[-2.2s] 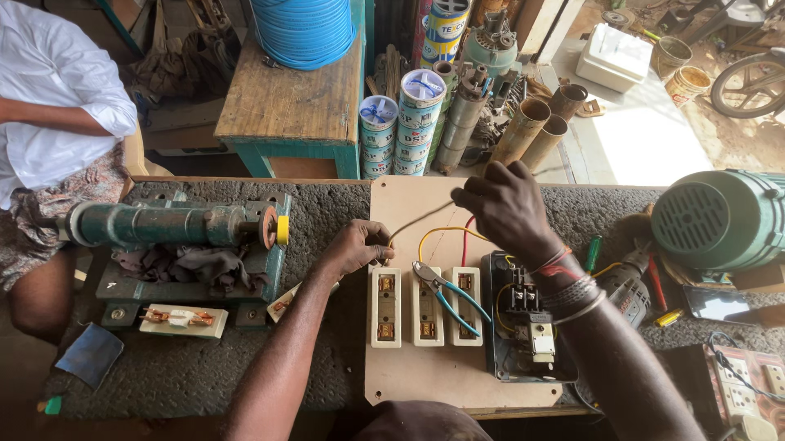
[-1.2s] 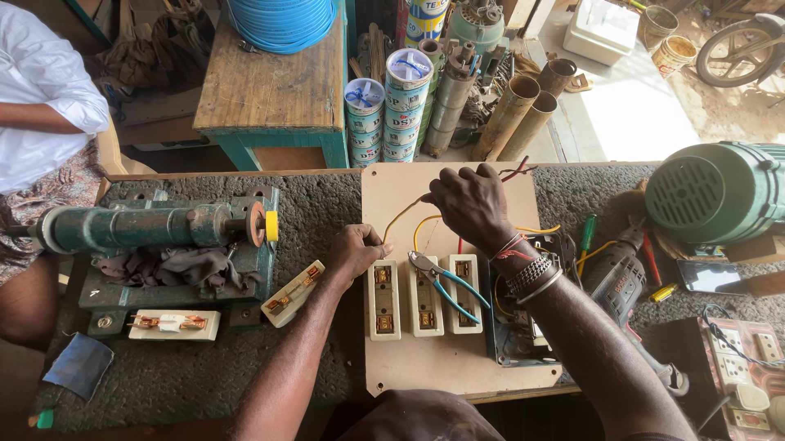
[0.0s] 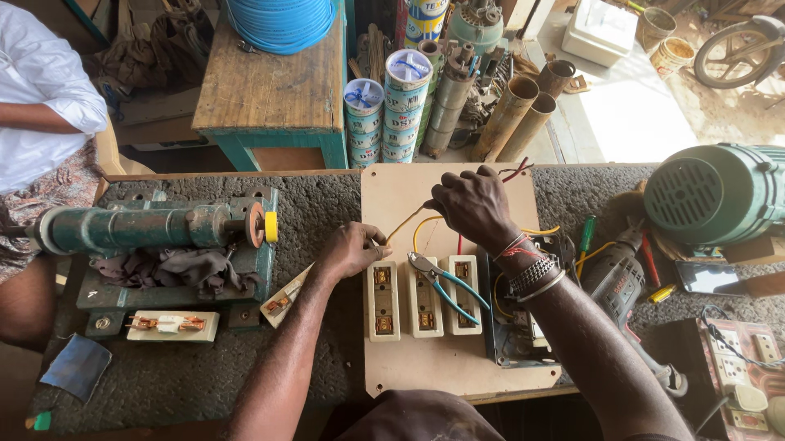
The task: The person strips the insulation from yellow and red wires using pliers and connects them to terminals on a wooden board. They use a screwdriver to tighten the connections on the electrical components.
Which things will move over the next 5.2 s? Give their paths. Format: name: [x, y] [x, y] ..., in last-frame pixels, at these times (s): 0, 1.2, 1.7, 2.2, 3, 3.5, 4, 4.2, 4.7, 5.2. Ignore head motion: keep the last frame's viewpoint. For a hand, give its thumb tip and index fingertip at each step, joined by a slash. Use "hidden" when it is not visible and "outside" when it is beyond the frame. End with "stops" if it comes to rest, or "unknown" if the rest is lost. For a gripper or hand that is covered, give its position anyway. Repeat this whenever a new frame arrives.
green-handled screwdriver: [586, 240] [596, 220] [706, 206] [507, 274] [433, 263] [430, 262] [428, 263] [407, 280] [389, 272] [387, 267]
thin yellow wire: [421, 208] [426, 186] [420, 200] [433, 200] [431, 195] [430, 198] [431, 198] [431, 197] [428, 193] [431, 199]
right hand: [423, 204]/[446, 202] [590, 229]/[608, 211] [706, 199]/[774, 175] [506, 269]/[566, 261] [437, 266]/[464, 230] [437, 267]/[462, 227] [432, 267]/[456, 234] [405, 284]/[421, 259] [394, 279]/[405, 246] [378, 269]/[405, 229]

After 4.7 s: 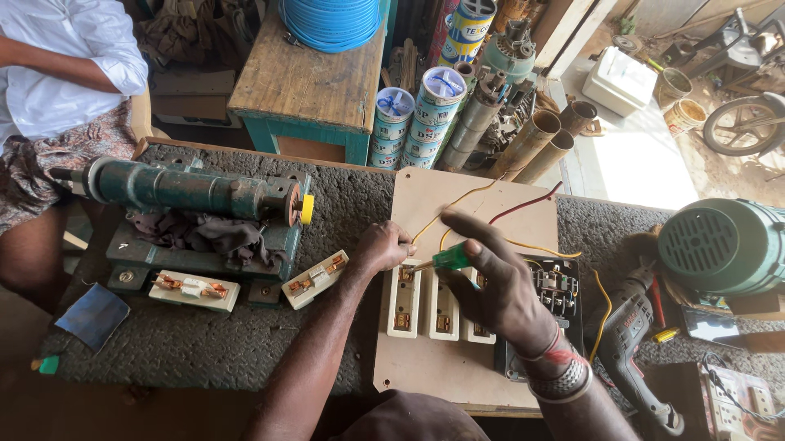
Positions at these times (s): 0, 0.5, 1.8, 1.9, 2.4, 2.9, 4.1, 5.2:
green-handled screwdriver: [445, 260] [444, 255] [399, 261] [389, 263] [417, 244] [444, 226] [429, 241] [485, 265]
thin yellow wire: [457, 200] [459, 206] [462, 202] [465, 204] [453, 208] [470, 189] [450, 193] [445, 204]
left hand: [415, 250]/[410, 245] [417, 251]/[414, 247] [416, 251]/[413, 248] [418, 252]/[415, 247] [416, 253]/[411, 248] [414, 251]/[399, 238] [412, 249]/[406, 244] [424, 271]/[405, 249]
right hand: [441, 269]/[474, 235] [427, 257]/[472, 220] [453, 255]/[450, 276] [470, 269]/[467, 284] [434, 251]/[423, 268] [439, 248]/[431, 248] [417, 259]/[426, 257] [546, 252]/[498, 256]

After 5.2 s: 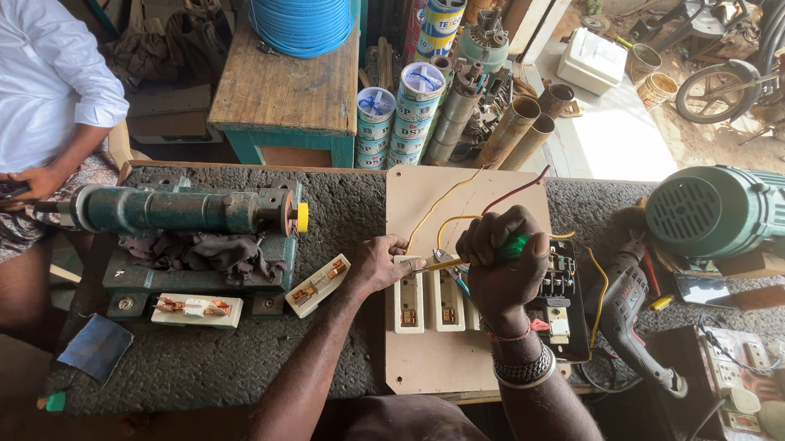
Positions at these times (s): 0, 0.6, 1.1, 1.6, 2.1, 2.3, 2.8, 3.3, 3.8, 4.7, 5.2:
green-handled screwdriver: [491, 254] [487, 254] [473, 253] [445, 266] [448, 249] [448, 260] [442, 258] [439, 261] [453, 280] [449, 279] [447, 278]
left hand: [425, 267]/[404, 248] [422, 266]/[405, 245] [422, 265]/[405, 245] [416, 246]/[406, 250] [413, 245]/[405, 246] stops
right hand: [548, 235]/[501, 244] [546, 236]/[502, 245] [514, 253]/[487, 241] [452, 266]/[454, 241] [438, 263]/[457, 229] [438, 275]/[451, 245] [439, 272]/[450, 227] [434, 281]/[461, 242] [457, 293]/[442, 305] [478, 285]/[465, 303] [489, 287]/[467, 276]

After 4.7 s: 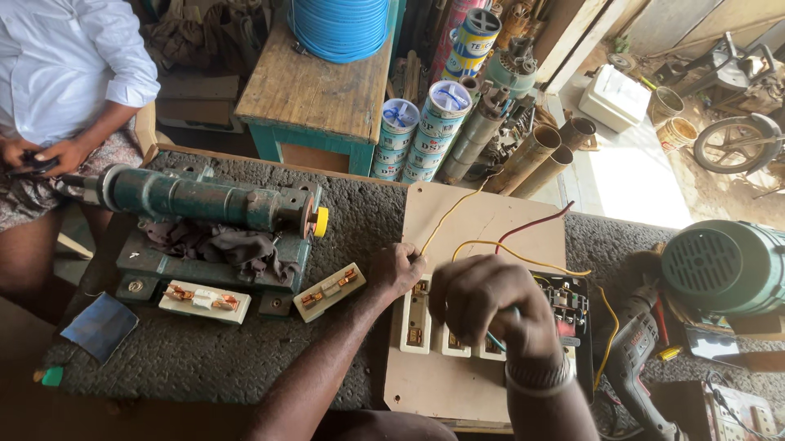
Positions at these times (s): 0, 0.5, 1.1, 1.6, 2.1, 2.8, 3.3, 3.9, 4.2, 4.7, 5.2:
green-handled screwdriver: [476, 310] [474, 308] [455, 296] [452, 287] [487, 272] [451, 290] [454, 287] [492, 307] [467, 307] [647, 402] [656, 305]
right hand: [508, 321]/[488, 335] [517, 323]/[494, 308] [501, 300]/[482, 305] [523, 281]/[495, 281] [530, 271]/[509, 284] [519, 273]/[499, 303] [508, 284]/[496, 303] [506, 324]/[503, 331] [519, 299]/[486, 324] [664, 353]/[617, 343] [607, 271]/[610, 265]

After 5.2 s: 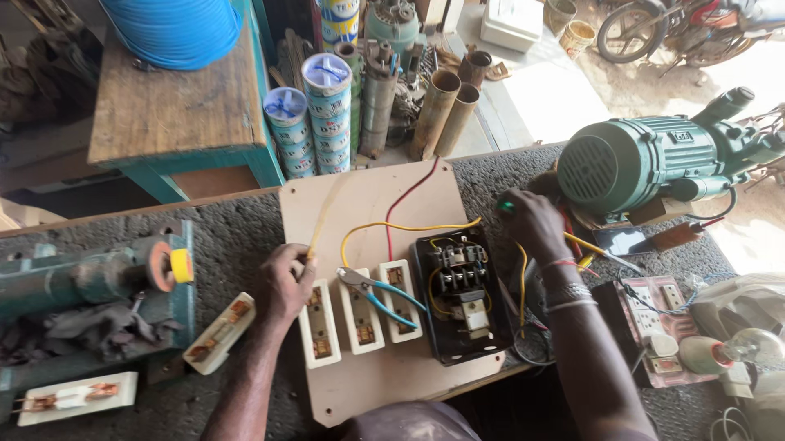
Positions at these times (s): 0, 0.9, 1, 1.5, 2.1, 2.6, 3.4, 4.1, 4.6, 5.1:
green-handled screwdriver: [552, 229] [517, 221] stops
teal-handled pliers: [374, 292] [402, 308] [421, 308] [482, 327] [411, 304] [408, 299] [373, 216] [420, 235] [402, 235] [413, 227]
thin yellow wire: [325, 208] [342, 202] stops
curved yellow wire: [397, 225] [397, 225] [397, 225] [395, 227] [325, 260] [316, 254] [351, 275] [394, 268] [353, 235] [328, 264]
left hand: [315, 260]/[307, 253] [387, 297]/[405, 286] [425, 303]/[433, 283] [476, 232]/[472, 224] [369, 280]/[359, 284] [362, 277]/[358, 279] [354, 278]/[357, 298] [399, 274]/[398, 297] [362, 257]/[369, 259] [404, 282]/[404, 304]
right hand: [501, 210]/[503, 204] [412, 361]/[424, 308] [434, 334]/[438, 304] [487, 368]/[479, 338] [417, 361]/[382, 285] [409, 353]/[382, 291] [359, 204]/[357, 186] [396, 226]/[375, 210] [400, 262]/[376, 216] [384, 197]/[362, 177]

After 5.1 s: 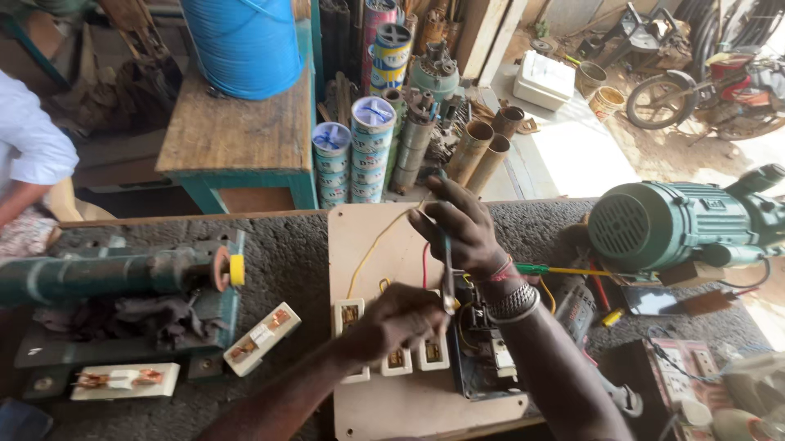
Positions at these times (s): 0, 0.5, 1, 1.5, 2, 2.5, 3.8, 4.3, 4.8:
teal-handled pliers: [448, 265] [492, 299] [557, 338] [525, 344] [471, 347] [502, 331] [451, 277] [453, 276] hidden
curved yellow wire: [388, 285] [383, 270] [427, 265] stops
red wire: [426, 252] [426, 252] [426, 252] [435, 248] [424, 309] [434, 307] [425, 254] [423, 252] hidden
left hand: [441, 314]/[439, 335] [423, 264]/[388, 282] [455, 316]/[455, 316] [446, 240]/[451, 237] [425, 322]/[446, 304] [451, 287]/[442, 286] [433, 254]/[430, 251] [431, 254]/[432, 247] [386, 271]/[393, 271]
right hand: [428, 233]/[414, 214] [453, 316]/[443, 263] [524, 359]/[503, 318] [500, 374]/[488, 342] [470, 393]/[440, 349] [496, 366]/[476, 324] [459, 324]/[452, 267] [465, 319]/[454, 261] [433, 292]/[428, 272]

